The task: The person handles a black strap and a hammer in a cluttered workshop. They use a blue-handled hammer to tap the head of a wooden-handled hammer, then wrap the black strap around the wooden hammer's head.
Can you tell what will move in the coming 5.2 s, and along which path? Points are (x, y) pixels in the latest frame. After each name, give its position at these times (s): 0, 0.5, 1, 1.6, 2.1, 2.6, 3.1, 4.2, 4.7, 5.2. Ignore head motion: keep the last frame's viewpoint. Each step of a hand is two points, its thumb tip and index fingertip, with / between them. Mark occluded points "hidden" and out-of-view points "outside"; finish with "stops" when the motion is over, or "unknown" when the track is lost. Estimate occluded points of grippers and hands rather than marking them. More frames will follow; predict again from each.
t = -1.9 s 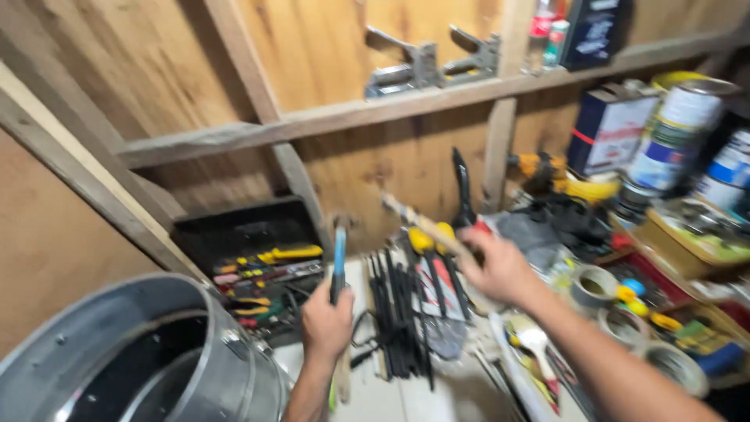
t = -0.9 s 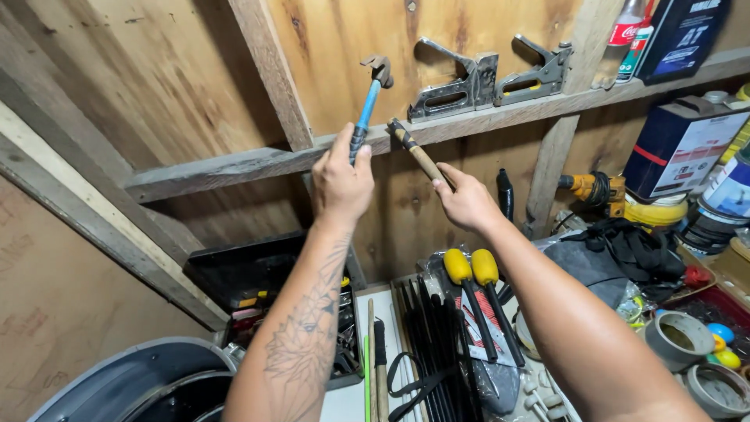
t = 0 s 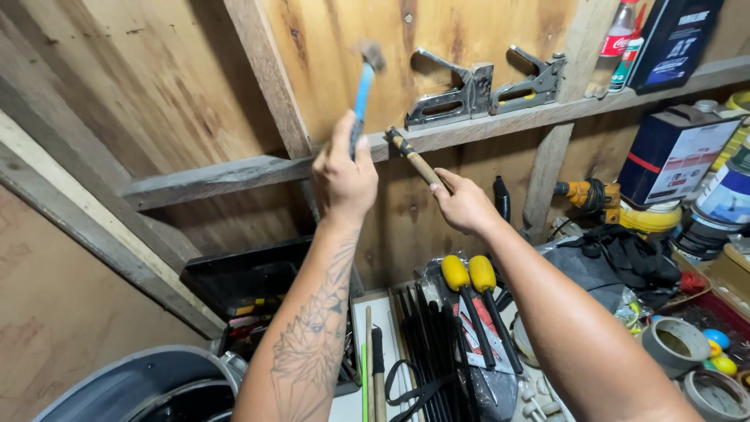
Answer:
blue-handled claw hammer: (362, 96) (350, 92) (366, 118) (351, 92) (360, 115) (361, 131) (378, 138) (366, 142) (367, 238) (446, 286)
wooden handle with black wrapping: (427, 171) (426, 170) (428, 169) (426, 171) (428, 168) (426, 169) (429, 169) (430, 169) (444, 279) (513, 369)
left hand: (361, 137)/(354, 110) (350, 129)/(341, 101) (363, 153)/(359, 131) (355, 128)/(347, 99) (360, 148)/(358, 131) (362, 157)/(360, 142) (378, 167)/(377, 155) (368, 174)/(362, 162) (411, 249)/(398, 247) (491, 317)/(508, 316)
right hand: (435, 183)/(436, 169) (435, 183)/(436, 168) (436, 182)/(437, 167) (436, 183)/(436, 168) (437, 183)/(437, 167) (437, 183)/(437, 168) (437, 183)/(437, 169) (436, 185)/(437, 169) (464, 318)/(461, 304) (530, 414)/(515, 394)

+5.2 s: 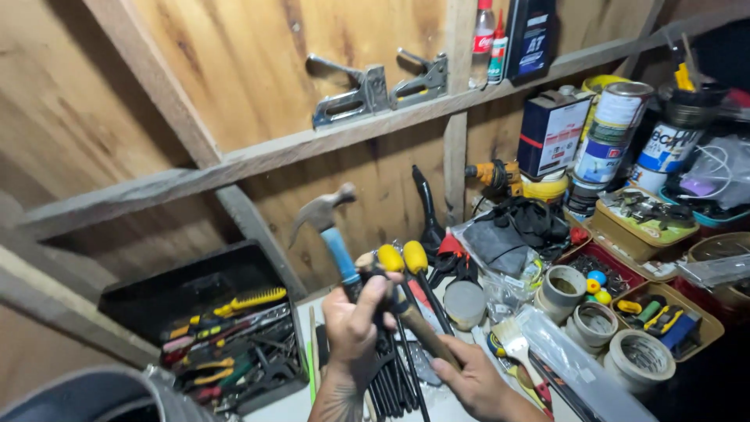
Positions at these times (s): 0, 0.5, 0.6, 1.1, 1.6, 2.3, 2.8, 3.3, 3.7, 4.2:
blue-handled claw hammer: (342, 260) (377, 291) (376, 294) (384, 317) (378, 311) (358, 299) (364, 299) (367, 295) (360, 291) (373, 286)
wooden handle with black wrapping: (422, 328) (458, 373) (458, 377) (435, 406) (417, 403) (417, 396) (423, 394) (432, 394) (431, 392) (446, 389)
left hand: (380, 280)/(397, 278) (414, 329)/(426, 319) (416, 335)/(431, 324) (410, 366)/(427, 345) (399, 362)/(418, 361) (390, 343)/(402, 331) (398, 340)/(410, 338) (395, 339)/(414, 335) (393, 325)/(405, 323) (386, 310)/(409, 317)
right hand: (436, 362)/(427, 350) (485, 413)/(461, 409) (485, 416)/(460, 407) (437, 388)/(432, 330) (418, 383)/(399, 336) outside/(422, 339) (422, 407)/(414, 368) (443, 393)/(410, 386) (439, 383)/(403, 377) (462, 376)/(426, 390)

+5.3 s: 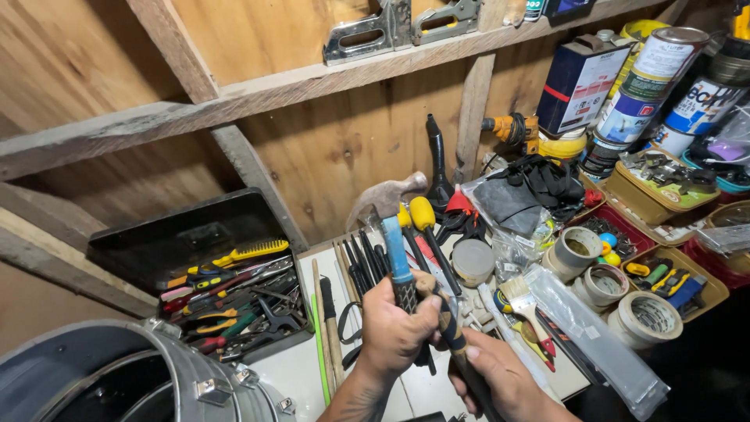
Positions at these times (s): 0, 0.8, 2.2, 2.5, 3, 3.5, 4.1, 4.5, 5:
blue-handled claw hammer: (397, 256) (431, 296) outside outside outside outside outside outside outside
wooden handle with black wrapping: (464, 362) (536, 396) outside outside outside outside outside outside outside
left hand: (438, 298)/(428, 293) (459, 329)/(470, 322) outside outside outside outside outside/(606, 414) outside/(603, 417) outside
right hand: (467, 345)/(435, 348) (531, 372)/(513, 420) outside outside outside outside outside outside outside

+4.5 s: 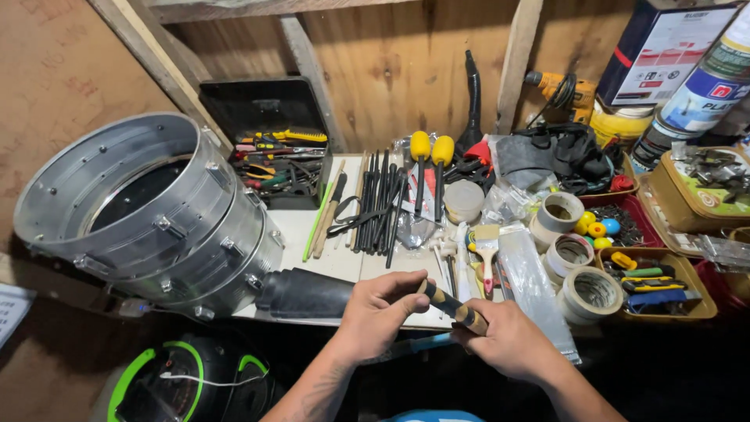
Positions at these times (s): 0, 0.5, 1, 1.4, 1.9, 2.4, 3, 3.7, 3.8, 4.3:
blue-handled claw hammer: (434, 341) (425, 376) (400, 350) (350, 294) (305, 188) (287, 166) (272, 130) (314, 143) (319, 145) (331, 163)
wooden handle with black wrapping: (473, 320) (458, 341) (436, 318) (433, 273) (359, 258) (334, 242) (362, 204) (423, 234) (426, 238) (424, 255)
left hand: (426, 300)/(427, 277) (408, 345)/(406, 315) (381, 378)/(380, 329) (351, 317)/(347, 316) (329, 209)/(336, 196) (307, 184)/(316, 179) (308, 148)/(306, 142) (350, 168)/(356, 151) (355, 172)/(359, 157) (366, 189)/(367, 175)
right hand: (459, 337)/(463, 332) (448, 360)/(453, 351) (422, 335)/(425, 329) (420, 240)/(413, 259) (368, 239)/(353, 265) (339, 257)/(337, 259) (417, 245)/(400, 234) (485, 296)/(468, 291) (490, 300)/(470, 300) (467, 305)/(452, 316)

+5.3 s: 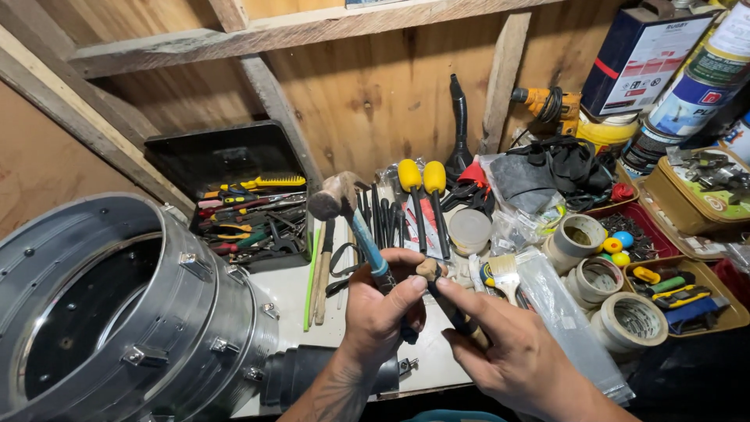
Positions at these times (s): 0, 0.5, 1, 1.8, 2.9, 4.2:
blue-handled claw hammer: (368, 246) (376, 243) (355, 242) (356, 245) (354, 259) (280, 211)
wooden handle with black wrapping: (471, 328) (476, 316) (467, 319) (461, 322) (465, 310) (513, 342)
left hand: (422, 282)/(421, 263) (432, 289)/(428, 257) (416, 267)/(411, 240) (399, 255)/(407, 243) (399, 273)/(399, 263) (335, 274)/(338, 277)
right hand: (453, 335)/(441, 285) (462, 327)/(441, 308) (461, 341)/(455, 297) (459, 353)/(460, 301) (482, 332)/(480, 306) (516, 362)/(522, 333)

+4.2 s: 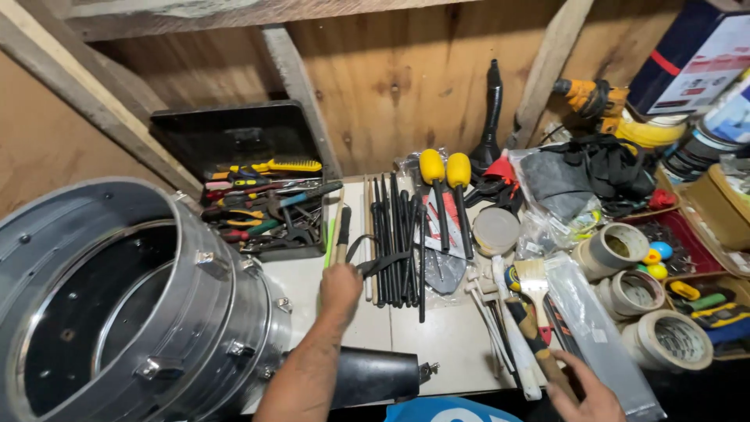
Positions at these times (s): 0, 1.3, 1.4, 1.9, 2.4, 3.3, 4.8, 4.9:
wooden handle with black wrapping: (546, 359) (529, 337) (537, 343) (559, 367) (552, 377) (546, 378) (568, 420) (574, 418)
black strap: (373, 264) (433, 388) (454, 355) (522, 345) (523, 351) (519, 343) (529, 348) (533, 348)
left hand: (355, 274)/(357, 277) (409, 367)/(407, 365) (446, 352)/(439, 353) (493, 336)/(488, 339) (492, 344)/(486, 350) (498, 336)/(491, 345) (502, 347)/(496, 350) (510, 347)/(503, 350)
right hand: (550, 382)/(554, 349) (518, 343)/(507, 300) (525, 345)/(516, 311) (546, 365)/(536, 328) (533, 371)/(525, 338) (533, 369)/(510, 334) (546, 377)/(515, 333) (551, 376)/(515, 333)

